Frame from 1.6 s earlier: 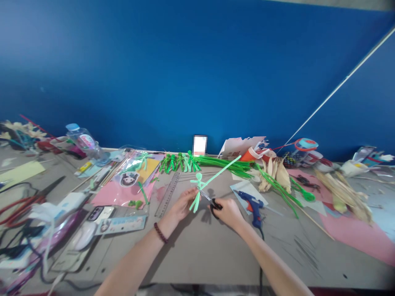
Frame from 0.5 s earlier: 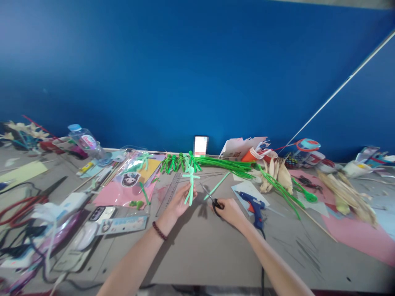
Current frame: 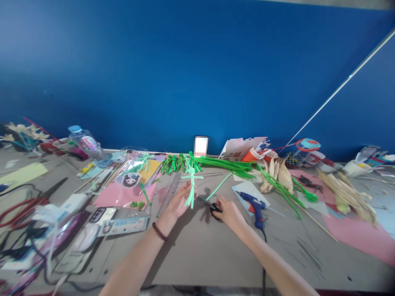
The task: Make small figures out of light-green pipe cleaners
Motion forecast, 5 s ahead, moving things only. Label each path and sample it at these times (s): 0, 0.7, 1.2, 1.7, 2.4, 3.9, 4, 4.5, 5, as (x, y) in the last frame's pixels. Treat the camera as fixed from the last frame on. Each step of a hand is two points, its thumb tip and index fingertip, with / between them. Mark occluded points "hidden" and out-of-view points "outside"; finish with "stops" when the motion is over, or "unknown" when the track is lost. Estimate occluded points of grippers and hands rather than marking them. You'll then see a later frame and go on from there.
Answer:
light-green pipe cleaner figure: (192, 185) (198, 188) (198, 189) (199, 190) stops
left hand: (193, 187)/(193, 183) (201, 191)/(199, 190) (201, 191)/(198, 191) (201, 192)/(200, 192) (199, 189)/(198, 193) (200, 190)/(200, 194) (200, 191)/(200, 194) stops
right hand: (214, 212)/(216, 208) (201, 192)/(200, 195) stops

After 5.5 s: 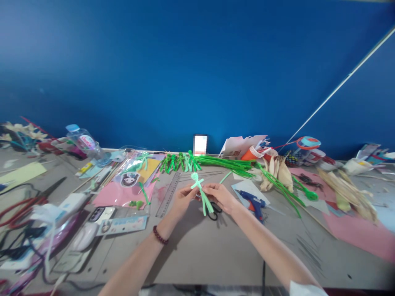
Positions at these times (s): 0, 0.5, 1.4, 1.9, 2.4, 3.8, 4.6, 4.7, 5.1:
left hand: (199, 189)/(202, 193) (199, 189)/(198, 199) (199, 190)/(199, 197) (200, 190)/(197, 200) (200, 190)/(198, 200) (200, 190)/(200, 196) (197, 188)/(200, 188) stops

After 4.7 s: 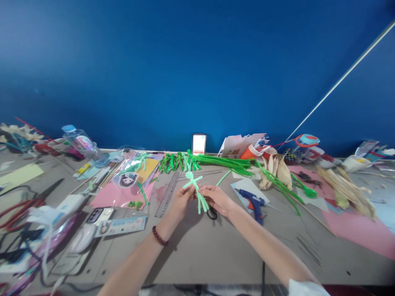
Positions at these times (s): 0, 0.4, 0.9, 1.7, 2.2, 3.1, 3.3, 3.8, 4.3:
left hand: (195, 187)/(199, 187) (197, 187)/(200, 190) (198, 189)/(200, 195) (198, 189)/(199, 193) (197, 187)/(199, 190) (197, 189)/(198, 190) (195, 188)/(197, 192) (197, 188)/(198, 193) (198, 188)/(197, 195)
right hand: (199, 191)/(198, 193) (200, 189)/(198, 193) (200, 186)/(200, 192) (199, 187)/(202, 194) (198, 187)/(197, 193) (197, 190)/(196, 198) (197, 189)/(195, 198) (197, 189)/(195, 197) (196, 191)/(198, 201)

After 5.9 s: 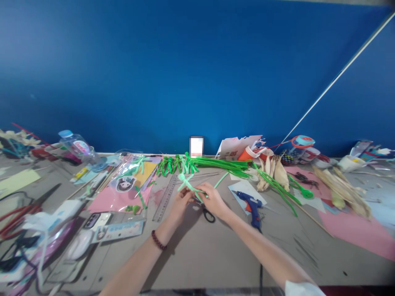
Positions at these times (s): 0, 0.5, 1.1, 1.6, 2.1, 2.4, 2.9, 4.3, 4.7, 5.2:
light-green pipe cleaner figure: (189, 186) (189, 186) (194, 190) (190, 189) (194, 192) (193, 192) (192, 188) (195, 177) stops
light-green pipe cleaner length: (220, 181) (220, 181) (220, 181) (220, 181) (220, 181) (220, 181) (210, 192) hidden hidden hidden
left hand: (196, 192)/(194, 190) (194, 191)/(192, 196) (197, 193)/(195, 201) (193, 189)/(193, 194) (197, 192)/(195, 199) (196, 192)/(195, 198) (193, 188)/(192, 189) (202, 182)/(201, 180) (201, 177)/(200, 176) (201, 177)/(201, 177)
right hand: (199, 192)/(192, 190) (198, 192)/(193, 189) (199, 192)/(193, 193) (199, 192)/(195, 193) (198, 192)/(196, 195) (199, 191)/(197, 193) (214, 187)/(208, 185) (212, 177)/(208, 179) (212, 180)/(207, 180) (204, 180)/(204, 177)

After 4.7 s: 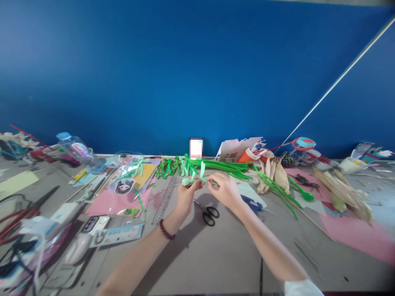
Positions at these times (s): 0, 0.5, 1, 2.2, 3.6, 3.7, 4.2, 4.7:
light-green pipe cleaner figure: (194, 178) (197, 178) (199, 178) (199, 176) (202, 179) stops
left hand: (201, 180)/(200, 179) (201, 181)/(200, 180) (200, 180)/(192, 174) (199, 182)/(202, 176) (204, 183)/(203, 181) (204, 183)/(203, 182) (204, 185)/(204, 183) (202, 181)/(199, 181)

